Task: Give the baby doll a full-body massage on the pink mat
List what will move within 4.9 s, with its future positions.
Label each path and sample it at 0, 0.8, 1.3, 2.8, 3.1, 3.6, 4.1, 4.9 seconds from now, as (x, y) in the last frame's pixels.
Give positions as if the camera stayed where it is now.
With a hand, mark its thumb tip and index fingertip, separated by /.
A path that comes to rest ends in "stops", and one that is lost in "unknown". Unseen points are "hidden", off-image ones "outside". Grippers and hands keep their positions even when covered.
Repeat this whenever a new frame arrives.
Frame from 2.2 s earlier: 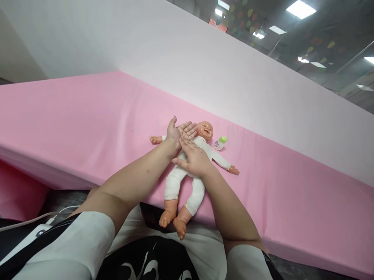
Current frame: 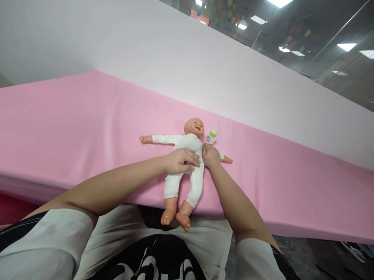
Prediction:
left hand: (196, 169)/(201, 169) (182, 142)/(186, 137) (183, 141)/(186, 137) (184, 141)/(186, 136) (185, 141)/(187, 137) (197, 171)/(203, 168) (186, 143)/(188, 136) (180, 141)/(182, 138)
right hand: (204, 147)/(202, 148) (182, 164)/(176, 156) (191, 150)/(190, 141) (174, 175)/(169, 159) (188, 154)/(189, 142) (203, 150)/(201, 143) (201, 152)/(198, 142) (200, 147)/(200, 143)

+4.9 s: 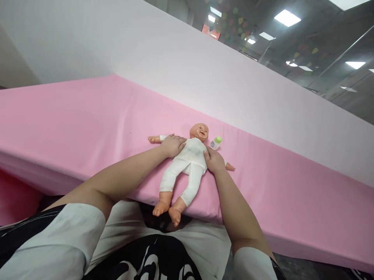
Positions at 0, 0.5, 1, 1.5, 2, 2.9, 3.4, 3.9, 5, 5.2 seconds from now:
left hand: (186, 144)/(187, 141) (169, 140)/(164, 134) (166, 133)/(162, 126) (163, 132)/(162, 127) (165, 129)/(164, 129) (165, 129)/(164, 128) (164, 132)/(164, 128) (163, 130)/(164, 129) (164, 131)/(164, 126) (165, 132)/(166, 127)
right hand: (205, 151)/(204, 147) (221, 163)/(223, 161) (226, 156)/(229, 158) (235, 155)/(234, 155) (231, 157)/(233, 156) (230, 155)/(231, 159) (230, 159)/(230, 156) (231, 155)/(231, 159) (229, 157)/(230, 157) (228, 160)/(230, 157)

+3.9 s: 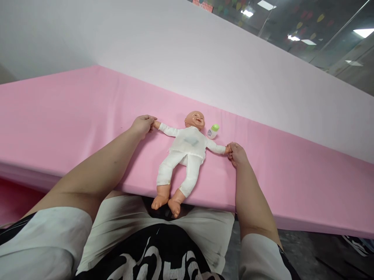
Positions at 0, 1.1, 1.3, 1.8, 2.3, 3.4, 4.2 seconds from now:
left hand: (155, 121)/(157, 120) (156, 123)/(157, 117) (158, 123)/(158, 118) (155, 121)/(157, 119) (159, 124)/(158, 119) (159, 120)/(158, 120) (166, 128)/(160, 125)

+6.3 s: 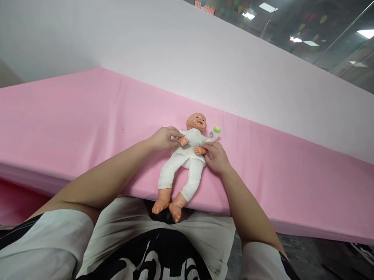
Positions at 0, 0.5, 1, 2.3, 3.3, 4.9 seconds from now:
left hand: (182, 145)/(184, 138) (170, 129)/(168, 126) (173, 131)/(172, 124) (169, 130)/(166, 122) (165, 128)/(163, 126) (170, 127)/(167, 123)
right hand: (207, 153)/(201, 146) (223, 144)/(233, 136) (222, 145)/(235, 136) (222, 145)/(233, 138) (226, 145)/(233, 142) (225, 142)/(234, 137)

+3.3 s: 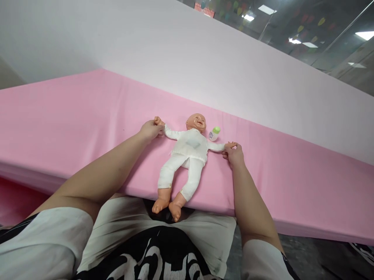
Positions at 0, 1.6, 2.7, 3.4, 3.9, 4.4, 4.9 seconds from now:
left hand: (165, 128)/(163, 126) (170, 127)/(167, 123) (165, 127)/(160, 126) (183, 148)/(185, 142) (167, 128)/(161, 119) (174, 142)/(178, 129) (188, 168)/(197, 154)
right hand: (225, 145)/(232, 142) (225, 142)/(233, 137) (225, 145)/(227, 144) (203, 157)/(199, 152) (225, 143)/(231, 140) (227, 144)/(233, 144) (219, 140)/(223, 136)

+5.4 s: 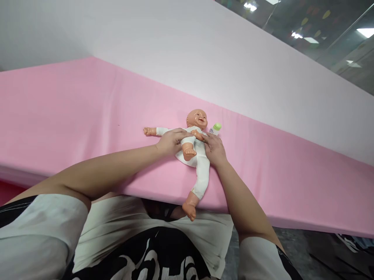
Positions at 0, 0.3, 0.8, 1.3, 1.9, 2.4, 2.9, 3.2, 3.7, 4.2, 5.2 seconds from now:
left hand: (186, 143)/(193, 136) (188, 153)/(194, 147) (189, 166)/(196, 163) (181, 142)/(187, 142) (187, 169)/(192, 169) (181, 148)/(185, 147) (181, 145)/(182, 145) (188, 162)/(186, 160) (186, 154)/(187, 152) (180, 144)/(180, 144) (180, 145)/(179, 145)
right hand: (206, 144)/(201, 135) (215, 139)/(218, 132) (227, 140)/(231, 140) (206, 144)/(200, 134) (229, 138)/(234, 135) (216, 140)/(221, 127) (208, 142)/(208, 134) (227, 138)/(234, 134) (222, 138)/(227, 129) (192, 151)/(192, 140) (203, 146)/(204, 135)

